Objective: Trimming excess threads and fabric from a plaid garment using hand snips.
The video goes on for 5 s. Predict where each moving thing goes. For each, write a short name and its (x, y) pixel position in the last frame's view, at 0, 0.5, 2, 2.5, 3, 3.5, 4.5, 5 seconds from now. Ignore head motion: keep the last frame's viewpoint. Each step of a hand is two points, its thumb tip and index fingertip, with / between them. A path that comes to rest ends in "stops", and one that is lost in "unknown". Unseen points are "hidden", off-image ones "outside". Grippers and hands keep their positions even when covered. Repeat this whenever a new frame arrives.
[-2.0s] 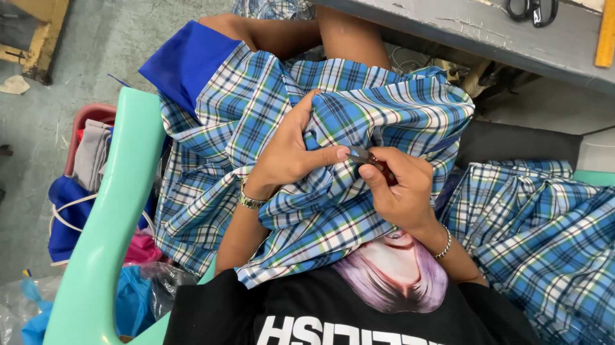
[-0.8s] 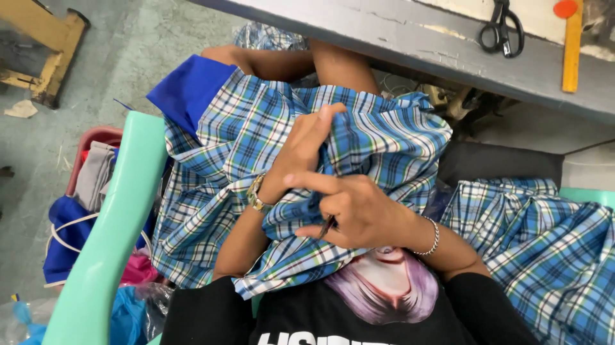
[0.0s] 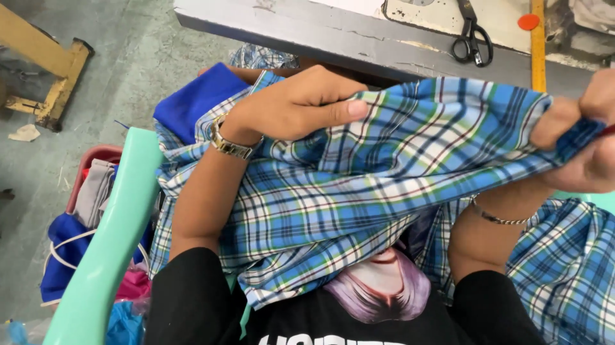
blue plaid garment with blue pocket: (327, 182) (325, 182) (303, 173) (300, 174) (300, 170) stops
red-handled thread snips: (605, 131) (573, 127) (455, 187) (446, 183) (466, 190) (444, 184) (433, 183) (430, 184)
left hand: (362, 113)/(325, 119) (371, 130)/(359, 118) (417, 158)/(421, 143) (418, 163)/(411, 157) (413, 169)/(410, 168) (410, 170)/(417, 162) (411, 167)/(419, 165) (411, 164)/(416, 165)
right hand: (605, 132)/(606, 126) (499, 129)/(547, 127) (434, 195)/(443, 180) (408, 182)/(434, 146) (432, 174)/(442, 181) (437, 187)/(447, 172) (423, 177)/(437, 174) (419, 179)/(434, 176)

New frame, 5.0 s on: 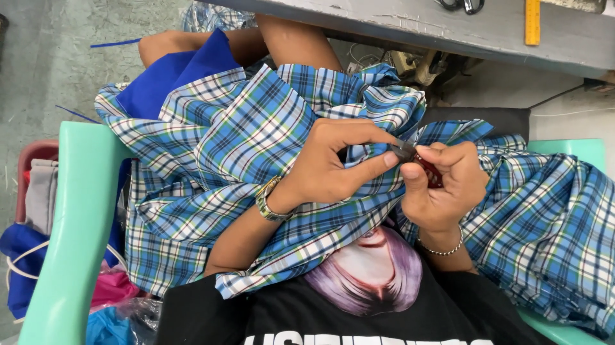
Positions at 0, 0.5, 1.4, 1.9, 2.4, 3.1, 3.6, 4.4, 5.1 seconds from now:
blue plaid garment with blue pocket: (274, 163) (269, 159) (327, 167) (316, 168) (308, 171) (265, 150) (261, 151) (261, 154) (280, 175)
red-handled thread snips: (420, 162) (419, 162) outside (596, 169) (535, 160) (423, 143) (405, 149) (408, 141) (413, 126)
left hand: (401, 149)/(407, 150) (388, 151)/(398, 132) (201, 50)/(181, 84) (374, 132)/(395, 36) (389, 114)/(354, 96) (370, 144)/(371, 148) (370, 154)/(380, 146) (366, 149)/(374, 147) (334, 120)/(321, 130)
right hand: (408, 159)/(423, 151) (384, 158)/(403, 158) (604, 93)/(597, 146) (567, 146)/(572, 164) (498, 148)/(514, 155) (406, 154)/(420, 131) (386, 154)/(400, 143) (397, 147)/(397, 125) (390, 115)/(392, 108)

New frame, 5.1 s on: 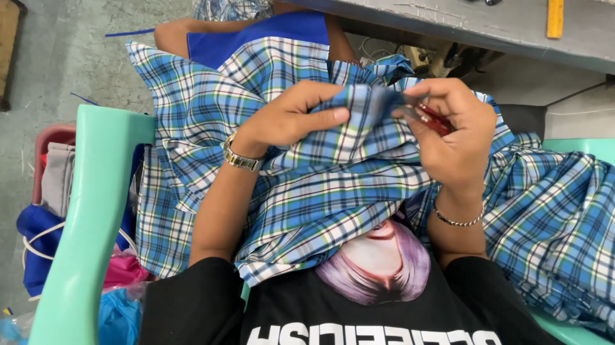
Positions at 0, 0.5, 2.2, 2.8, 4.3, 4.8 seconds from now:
blue plaid garment with blue pocket: (293, 163) (302, 159) (358, 136) (336, 167) (340, 178) (344, 169)
red-handled thread snips: (430, 117) (426, 128) hidden (609, 108) hidden hidden
left hand: (350, 109)/(336, 119) (291, 83)/(250, 58) unknown
right hand: (407, 105)/(409, 98) (414, 127)/(392, 128) (586, 93)/(563, 117) (545, 116)/(594, 108) unknown

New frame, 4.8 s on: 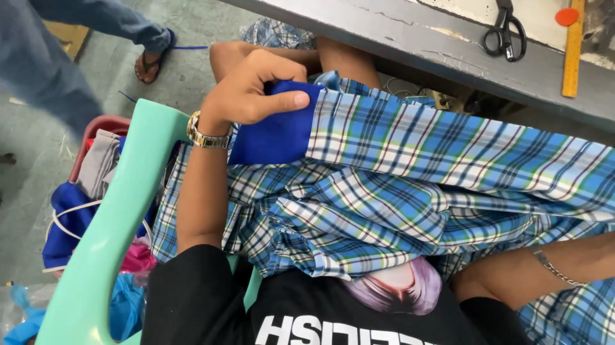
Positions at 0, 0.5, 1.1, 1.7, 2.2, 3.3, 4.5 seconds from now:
blue plaid garment with blue pocket: (360, 182) (372, 183) (356, 191) (339, 189) (344, 184) (343, 182) (336, 162)
red-handled thread snips: hidden outside (494, 150) (571, 145) hidden (564, 130) (315, 223)
left hand: (310, 98)/(286, 106) (374, 121)/(358, 134) (363, 98)/(361, 78) (331, 160)/(342, 136) (311, 148)/(324, 132) (349, 169)/(338, 80) (294, 107)/(286, 53)

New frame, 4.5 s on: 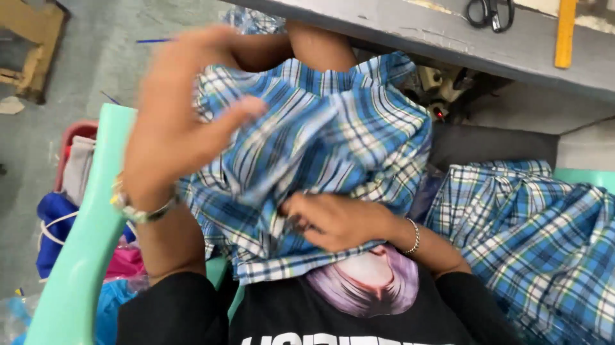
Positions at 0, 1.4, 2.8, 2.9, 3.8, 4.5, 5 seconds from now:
blue plaid garment with blue pocket: (312, 158) (301, 173) (331, 84) (332, 90) (299, 124) (282, 140) (283, 144)
red-handled thread snips: (300, 221) (434, 201) outside outside (394, 60) (327, 116) (456, 166)
left hand: (252, 105)/(239, 42) (359, 160)/(389, 126) unknown
right hand: (308, 223)/(304, 220) (385, 204)/(418, 201) (507, 125)/(516, 108) outside (357, 74)/(395, 57) (297, 116)/(333, 112) (428, 137)/(441, 176)

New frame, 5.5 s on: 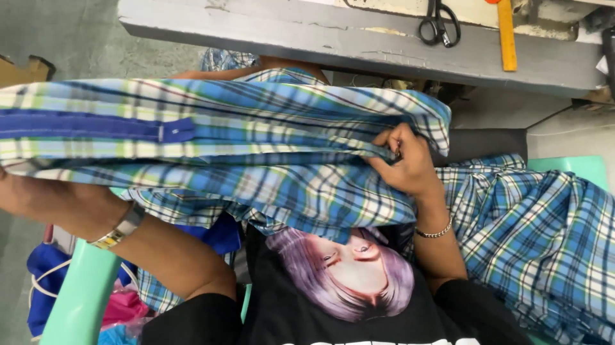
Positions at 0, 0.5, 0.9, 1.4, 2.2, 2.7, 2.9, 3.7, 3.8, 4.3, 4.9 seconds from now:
red-handled thread snips: (397, 151) (436, 166) (416, 173) (433, 165) (381, 182) (378, 182) (378, 182) (370, 182) stops
left hand: outside (31, 108)/(37, 108) (208, 130)/(199, 119) (368, 175)/(368, 170) (367, 183)/(373, 176) (366, 184)/(370, 178) (365, 184)/(369, 178) (363, 183)/(362, 179) stops
right hand: (367, 159)/(395, 151) (396, 176)/(426, 166) (380, 183)/(406, 174) (403, 159)/(426, 169) (371, 191)/(383, 185) (365, 188)/(376, 186) (365, 188)/(377, 187) (357, 183)/(368, 186) (357, 184)/(368, 187) stops

